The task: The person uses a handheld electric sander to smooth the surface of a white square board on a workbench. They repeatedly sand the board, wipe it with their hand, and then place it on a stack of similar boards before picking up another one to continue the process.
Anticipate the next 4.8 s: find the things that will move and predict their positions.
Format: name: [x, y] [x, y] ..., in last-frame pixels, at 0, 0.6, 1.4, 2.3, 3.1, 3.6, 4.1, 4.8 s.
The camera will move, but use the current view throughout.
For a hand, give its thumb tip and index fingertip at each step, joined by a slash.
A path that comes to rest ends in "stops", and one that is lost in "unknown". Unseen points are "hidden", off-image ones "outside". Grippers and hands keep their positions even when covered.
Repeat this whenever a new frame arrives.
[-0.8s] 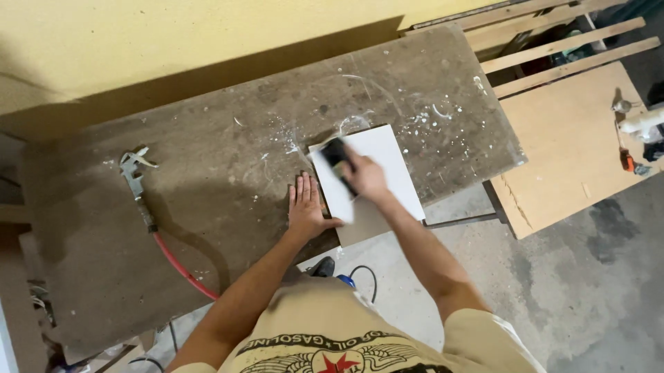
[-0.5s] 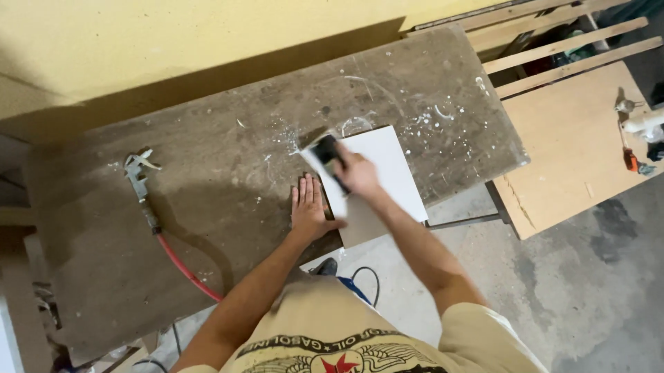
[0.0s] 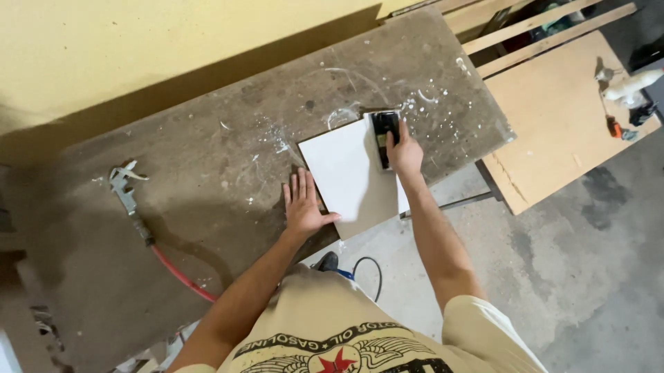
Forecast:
black hand sander: [385, 138] [354, 189] [359, 218] [378, 136] [377, 191] [376, 130] [251, 217] outside
left hand: [341, 219]/[309, 172] [315, 166]/[314, 147] [310, 166]/[307, 145] [329, 191]/[312, 148] [333, 251]/[341, 242] [348, 252]/[348, 234] [259, 234]/[263, 237] outside
right hand: [391, 134]/[401, 122] [358, 197]/[365, 177] [355, 232]/[367, 212] [380, 138]/[389, 122] [379, 194]/[390, 183] [379, 127]/[389, 121] [260, 243]/[259, 212] [132, 215]/[151, 185]

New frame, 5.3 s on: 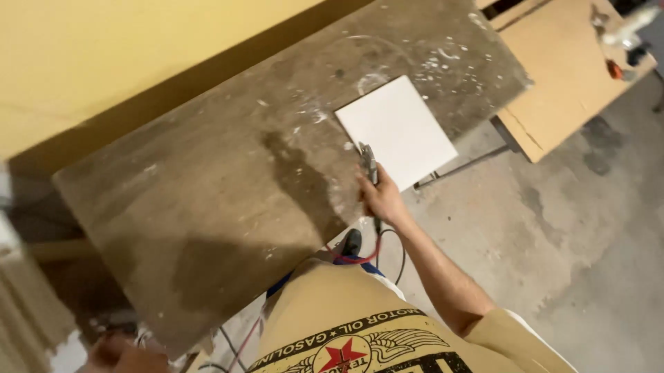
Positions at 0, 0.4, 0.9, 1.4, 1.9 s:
metal air blow gun with red hose: [370, 171] [420, 166] [467, 163] [487, 176] [428, 199]
right hand: [350, 178]/[365, 167] [403, 171]/[410, 182] [445, 173]/[447, 178] [468, 180]/[468, 190] [414, 210]/[417, 210]

